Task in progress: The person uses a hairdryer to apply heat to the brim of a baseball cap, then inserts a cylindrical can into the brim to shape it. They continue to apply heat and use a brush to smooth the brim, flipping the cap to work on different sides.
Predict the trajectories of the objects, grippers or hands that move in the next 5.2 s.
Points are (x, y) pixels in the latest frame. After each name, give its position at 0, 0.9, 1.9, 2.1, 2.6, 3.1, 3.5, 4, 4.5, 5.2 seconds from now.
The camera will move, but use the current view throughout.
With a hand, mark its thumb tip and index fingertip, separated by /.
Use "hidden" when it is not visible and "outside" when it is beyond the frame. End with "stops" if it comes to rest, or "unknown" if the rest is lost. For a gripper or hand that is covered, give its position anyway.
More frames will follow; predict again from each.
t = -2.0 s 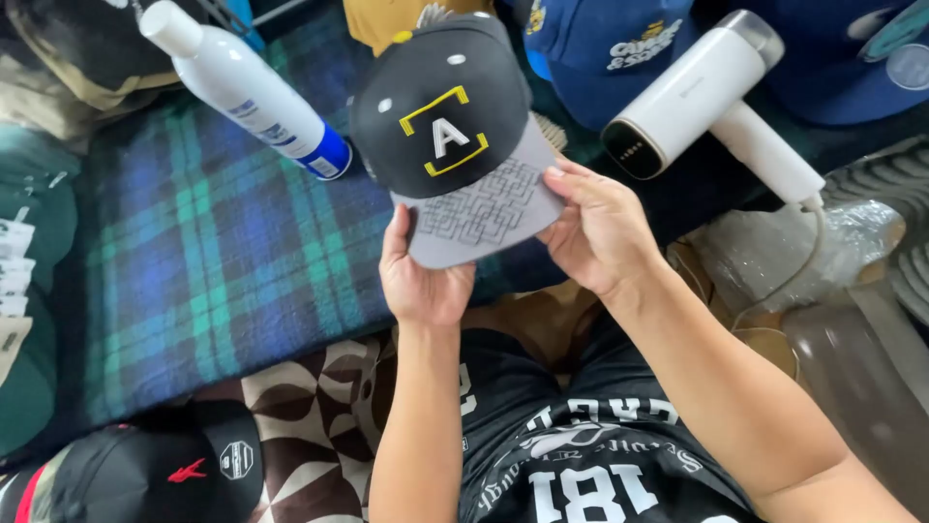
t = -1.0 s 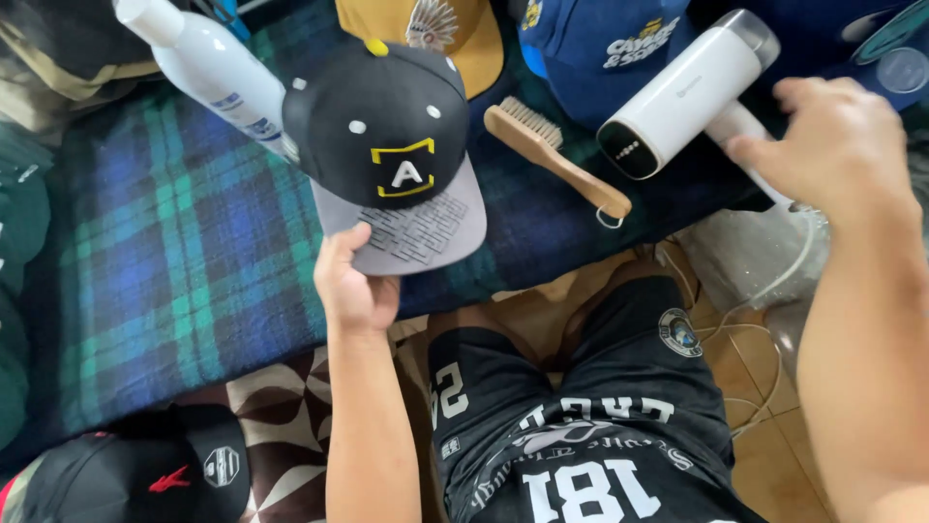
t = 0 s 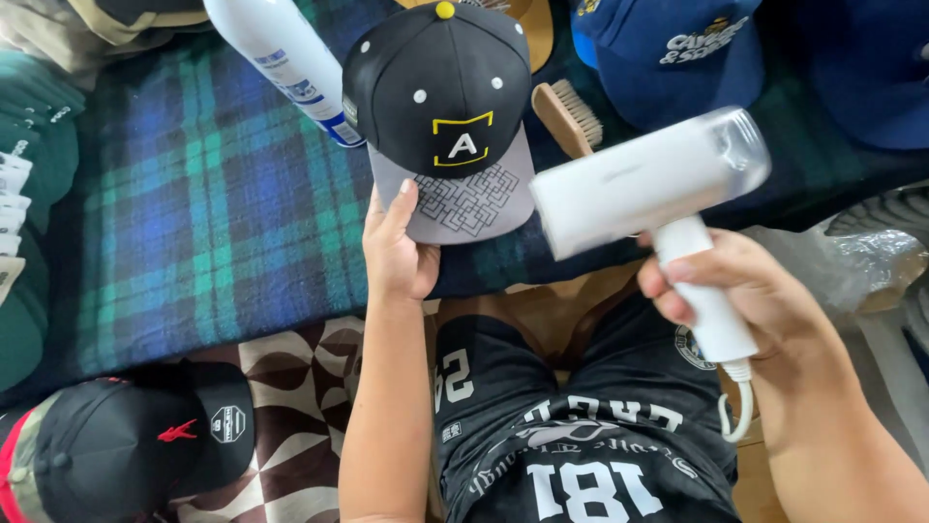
black baseball cap with grey and yellow brim: (443, 122) (413, 173) (413, 170) (416, 162) (432, 141) (438, 158) (447, 161) (445, 163) stops
white handheld steamer (hairdryer-like): (653, 186) (756, 168) (768, 135) (818, 84) (755, 99) (748, 92) (736, 98) stops
small white price sticker: hidden hidden (468, 206) (478, 208) (490, 204) (502, 200) (518, 209) (515, 211) (497, 207) (500, 215)
left hand: (406, 182)/(401, 156) (504, 206)/(494, 175) (440, 223)/(399, 195) (501, 231)/(434, 172) (494, 234)/(403, 185) (545, 230)/(494, 184) (549, 236)/(507, 192) (548, 240)/(503, 195) (501, 217)/(479, 175) (494, 195)/(492, 189)
right hand: (668, 271)/(646, 247) (765, 270)/(740, 234) (760, 226)/(728, 195) (822, 157)/(780, 140) (738, 147)/(756, 170) (739, 118)/(787, 128) (554, 182)/(554, 162) (525, 187)/(509, 171) (513, 194)/(500, 172) (509, 195)/(499, 168)

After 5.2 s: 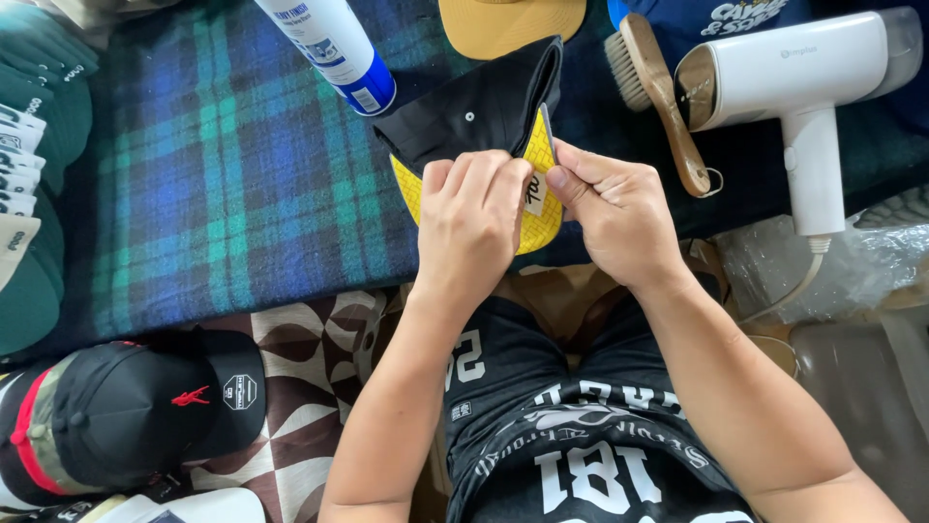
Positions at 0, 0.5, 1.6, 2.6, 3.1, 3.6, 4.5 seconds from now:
black baseball cap with grey and yellow brim: (476, 139) (477, 135) (515, 131) (512, 135) (492, 140) (464, 97) (471, 114)
white handheld steamer (hairdryer-like): (801, 73) (801, 73) (801, 73) (801, 73) (801, 73) (801, 73) (859, 122)
small white price sticker: (534, 190) (541, 190) hidden (259, 255) stops
left hand: (529, 170)/(526, 164) (535, 170)/(521, 165) (419, 230)/(403, 230) (262, 259)/(211, 212) (324, 205)/(449, 145) (409, 126)/(496, 101) (407, 128)/(444, 142)
right hand: (543, 170)/(533, 141) (547, 171)/(535, 140) (601, 138)/(595, 107) (591, 153)/(587, 127) (586, 174)/(592, 118) (756, 100)/(788, 85) (820, 231)/(793, 202)

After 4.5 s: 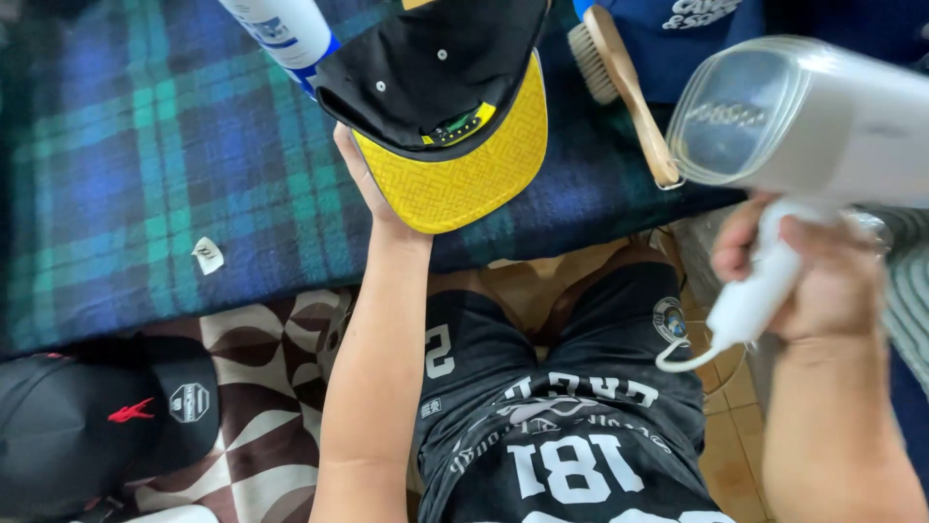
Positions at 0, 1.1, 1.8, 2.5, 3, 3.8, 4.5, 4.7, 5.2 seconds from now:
black baseball cap with grey and yellow brim: (438, 110) (434, 126) (435, 129) (438, 127) (440, 123) (440, 124) (449, 115) stops
white handheld steamer (hairdryer-like): (820, 128) (651, 143) (643, 134) (641, 130) (628, 157) (609, 183) (621, 158) (614, 166) (646, 108)
left hand: (370, 125)/(411, 140) (354, 123)/(393, 144) (354, 120)/(397, 119) (357, 122)/(397, 141) (358, 122)/(408, 114) (361, 119)/(392, 132) (372, 116)/(416, 95) (370, 98)/(351, 65) (396, 121)/(371, 91)
right hand: (784, 234)/(757, 205) (597, 216)/(616, 183) (589, 207)/(596, 178) (590, 202)/(594, 188) (594, 223)/(597, 212) (583, 247)/(591, 227) (593, 222)/(607, 181) (592, 226)/(602, 208) (615, 192)/(613, 194)

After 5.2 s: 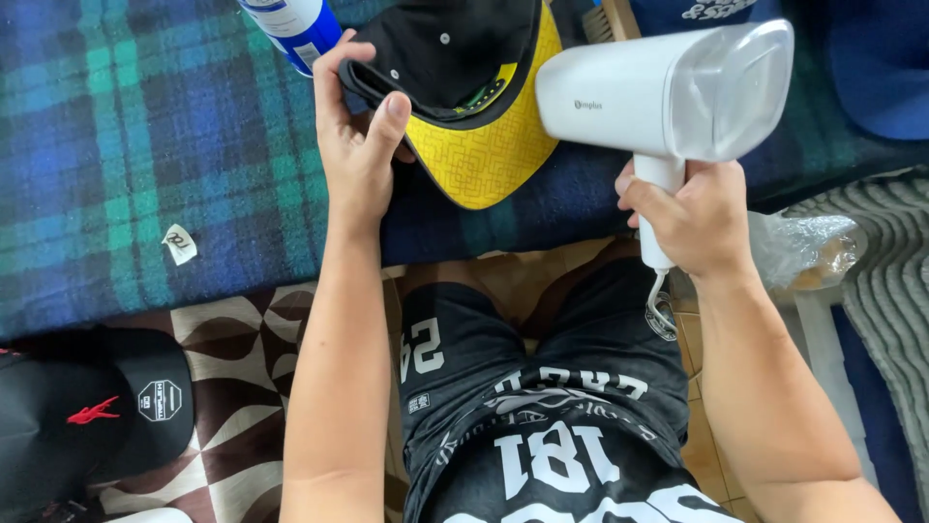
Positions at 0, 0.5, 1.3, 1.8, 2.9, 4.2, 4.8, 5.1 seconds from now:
white handheld steamer (hairdryer-like): (662, 96) (632, 137) (543, 198) (540, 213) (681, 73) (525, 191) (611, 176) (635, 138)
left hand: (400, 98)/(371, 61) (393, 107)/(375, 97) (384, 103)/(374, 53) (342, 101)/(386, 109) (349, 98)/(379, 115) (364, 119)/(371, 113) (420, 152)/(343, 67) (431, 158)/(347, 69)
right hand: (626, 185)/(624, 186) (603, 210)/(611, 188) (532, 268)/(548, 223) (534, 285)/(566, 216) (627, 150)/(636, 144) (517, 265)/(542, 211) (585, 241)/(604, 216) (601, 204)/(612, 187)

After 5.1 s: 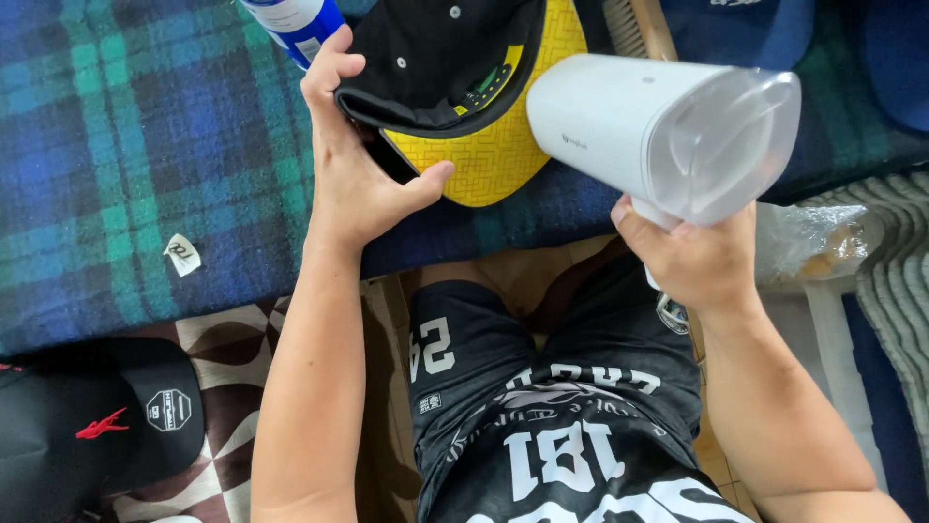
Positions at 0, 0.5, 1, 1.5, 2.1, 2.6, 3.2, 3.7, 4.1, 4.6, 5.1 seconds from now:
white handheld steamer (hairdryer-like): (660, 134) (689, 42) (697, 49) (695, 49) (690, 55) (637, 148) (551, 196) (544, 213) (510, 215) (593, 204) (524, 215)
left hand: (446, 159)/(358, 66) (442, 156)/(358, 69) (438, 156)/(356, 87) (441, 158)/(358, 88) (428, 150)/(361, 87) (357, 123)/(365, 106) (334, 122)/(387, 99) (341, 122)/(387, 118) stops
right hand: (623, 203)/(635, 186) (638, 118)/(647, 137) (647, 131)/(649, 153) (644, 134)/(648, 149) (636, 146)/(641, 135) (603, 223)/(606, 213) (539, 269)/(563, 229) (527, 290)/(556, 227) (541, 291)/(586, 216) (569, 272)/(584, 230) (540, 285)/(569, 231)

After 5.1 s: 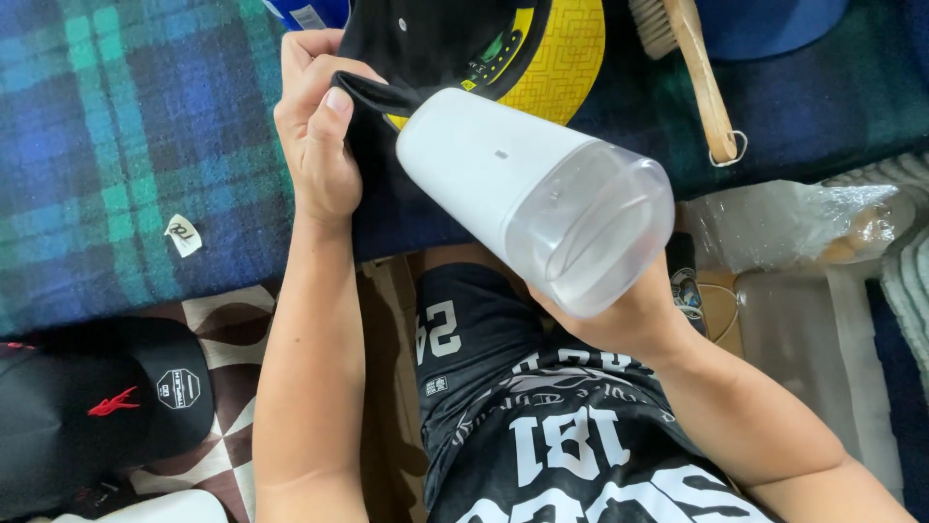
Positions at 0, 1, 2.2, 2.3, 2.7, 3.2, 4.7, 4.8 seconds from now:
black baseball cap with grey and yellow brim: (476, 55) (472, 67) (473, 68) (470, 69) (474, 62) (464, 70) (452, 57) (450, 54)
white handheld steamer (hairdryer-like): (531, 195) (595, 191) (584, 190) (607, 179) (540, 199) (680, 108) (657, 102) (683, 70)
left hand: (338, 92)/(383, 95) (338, 90)/(381, 93) (338, 89)/(379, 96) (339, 91)/(382, 94) (340, 91)/(382, 98) (341, 91)/(379, 99) (321, 72)/(359, 88) (322, 74)/(360, 85)
right hand: (547, 269)/(579, 212) (575, 261)/(605, 210) (565, 263)/(601, 217) (576, 252)/(589, 218) (554, 272)/(589, 216) (634, 187)/(633, 201) (613, 178)/(635, 120) (631, 155)/(637, 157)

